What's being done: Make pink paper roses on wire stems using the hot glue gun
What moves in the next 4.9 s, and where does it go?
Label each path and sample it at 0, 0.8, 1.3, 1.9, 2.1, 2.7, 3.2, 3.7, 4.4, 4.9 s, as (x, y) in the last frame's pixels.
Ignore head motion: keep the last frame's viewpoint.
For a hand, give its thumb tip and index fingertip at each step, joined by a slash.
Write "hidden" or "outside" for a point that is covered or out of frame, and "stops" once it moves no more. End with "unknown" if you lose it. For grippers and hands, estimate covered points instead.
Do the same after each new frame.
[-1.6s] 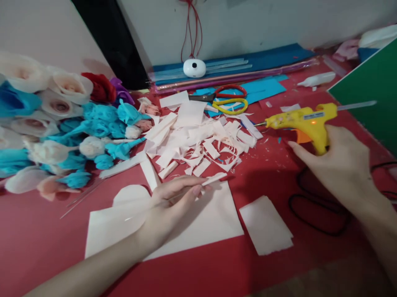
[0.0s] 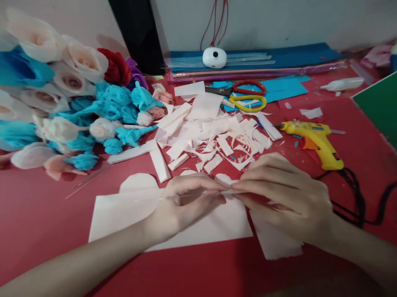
wire stem with pink paper tip: (200, 194) (200, 195) (202, 199) (203, 200) (203, 201) (203, 200) (203, 202) (204, 202) (203, 202) (206, 206)
left hand: (220, 194)/(232, 196) (216, 195)/(226, 197) (218, 198)/(232, 203) (219, 199)/(228, 210) (219, 199)/(228, 208) (218, 202)/(229, 206) (219, 202)/(229, 211) (221, 205)/(228, 217) (221, 205)/(235, 210) (223, 208)/(239, 213)
right hand: (239, 190)/(236, 190) (244, 192)/(247, 195) (232, 199)/(239, 197) (232, 201)/(240, 199) (231, 201)/(239, 199) (238, 205)/(239, 191) (237, 204)/(238, 197) (239, 203)/(235, 204) (238, 202)/(236, 195) (240, 207)/(234, 203)

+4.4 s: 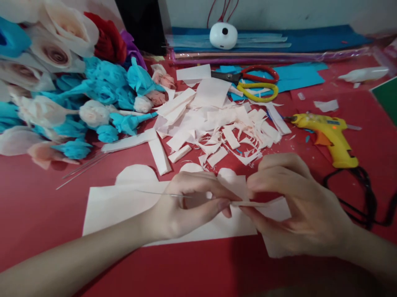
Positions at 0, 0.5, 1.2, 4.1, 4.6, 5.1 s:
wire stem with pink paper tip: (208, 199) (212, 203) (215, 206) (216, 203) (216, 203) (213, 199)
left hand: (229, 203)/(245, 210) (231, 206)/(250, 213) (230, 208)/(245, 222) (228, 206)/(250, 213) (230, 205)/(246, 217) (229, 201)/(245, 210)
right hand: (247, 200)/(250, 194) (250, 206)/(247, 202) (248, 209)/(249, 214) (252, 206)/(250, 208) unknown

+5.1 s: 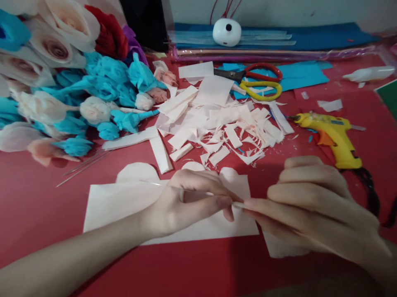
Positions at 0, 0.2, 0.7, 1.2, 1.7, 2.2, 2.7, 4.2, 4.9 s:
wire stem with pink paper tip: (216, 198) (213, 194) (211, 192) (210, 193) (209, 193) (209, 193) (209, 194) (205, 193) (202, 191)
left hand: (232, 200)/(249, 210) (230, 197)/(246, 203) (230, 193)/(244, 201) (230, 193)/(245, 196) (230, 195)/(247, 190) (229, 196)/(244, 189) (237, 203)/(241, 201) (232, 198)/(229, 204) (232, 199)/(232, 203)
right hand: (251, 201)/(253, 205) (248, 200)/(248, 199) (249, 194)/(250, 195) (256, 190)/(252, 193) (250, 190)/(251, 193) (252, 192)/(252, 193) (253, 193)/(250, 197) (280, 188)/(276, 183) (246, 199)/(243, 182)

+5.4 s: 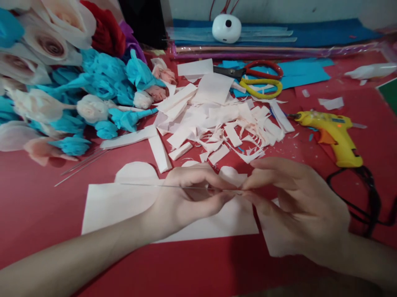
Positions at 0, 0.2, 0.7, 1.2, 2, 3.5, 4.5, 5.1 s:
wire stem with pink paper tip: (201, 188) (201, 188) (205, 184) (214, 183) stops
left hand: (227, 196)/(228, 199) (229, 195)/(232, 198) (233, 197)/(237, 196) (232, 191)/(232, 199) (236, 191)/(233, 197) (230, 193)/(234, 197) (231, 193)/(239, 197) (234, 193)/(236, 199)
right hand: (249, 194)/(250, 166) (244, 191)/(249, 165) (238, 195)/(241, 163) (306, 169)/(306, 172) (289, 164)/(283, 180) (290, 161)/(278, 182) (281, 144)/(259, 148) (266, 150)/(262, 133)

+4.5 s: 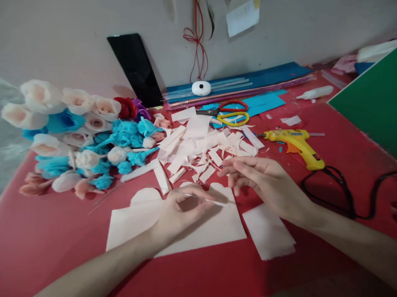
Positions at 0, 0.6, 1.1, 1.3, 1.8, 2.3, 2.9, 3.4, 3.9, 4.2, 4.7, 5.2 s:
wire stem with pink paper tip: (198, 197) (199, 197) (200, 198) (200, 198) (200, 198) (200, 198) (200, 198) (199, 198) (198, 196) (191, 197) (198, 235) (210, 237)
left hand: (212, 202)/(215, 203) (213, 201)/(214, 206) (213, 201)/(214, 204) (213, 201)/(214, 204) (213, 201)/(214, 204) (213, 201)/(215, 204) (212, 202)/(214, 205) (213, 202)/(216, 204) (211, 201)/(214, 201) (211, 197)/(213, 196) (220, 214)/(224, 225) (223, 227)/(221, 232)
right hand: (233, 163)/(223, 167) (231, 167)/(227, 155) (232, 164)/(231, 160) (232, 162)/(229, 157) (234, 166)/(227, 153) (231, 167)/(231, 163) (236, 184)/(231, 168) (232, 171)/(227, 145) (218, 204)/(220, 209) (222, 199)/(221, 202) (233, 217)/(242, 225) (229, 185)/(224, 185)

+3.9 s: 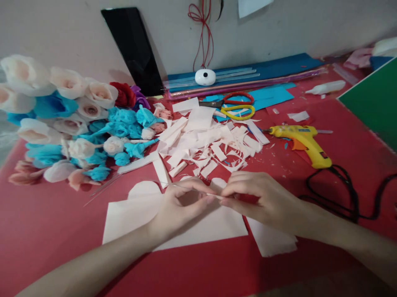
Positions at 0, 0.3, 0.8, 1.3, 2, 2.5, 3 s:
wire stem with pink paper tip: (200, 191) (192, 192) (199, 231) (211, 234) (219, 210) (238, 220) (264, 207)
left hand: (213, 197)/(217, 198) (213, 193)/(215, 192) (223, 211)/(227, 222) (226, 225)/(223, 229) (210, 192)/(214, 198) (229, 202)/(233, 207) (215, 191)/(226, 184)
right hand: (221, 201)/(222, 206) (225, 195)/(224, 199) (237, 214)/(246, 223) (235, 181)/(229, 181) (225, 204)/(213, 204) (233, 222)/(242, 233) (249, 196)/(253, 204)

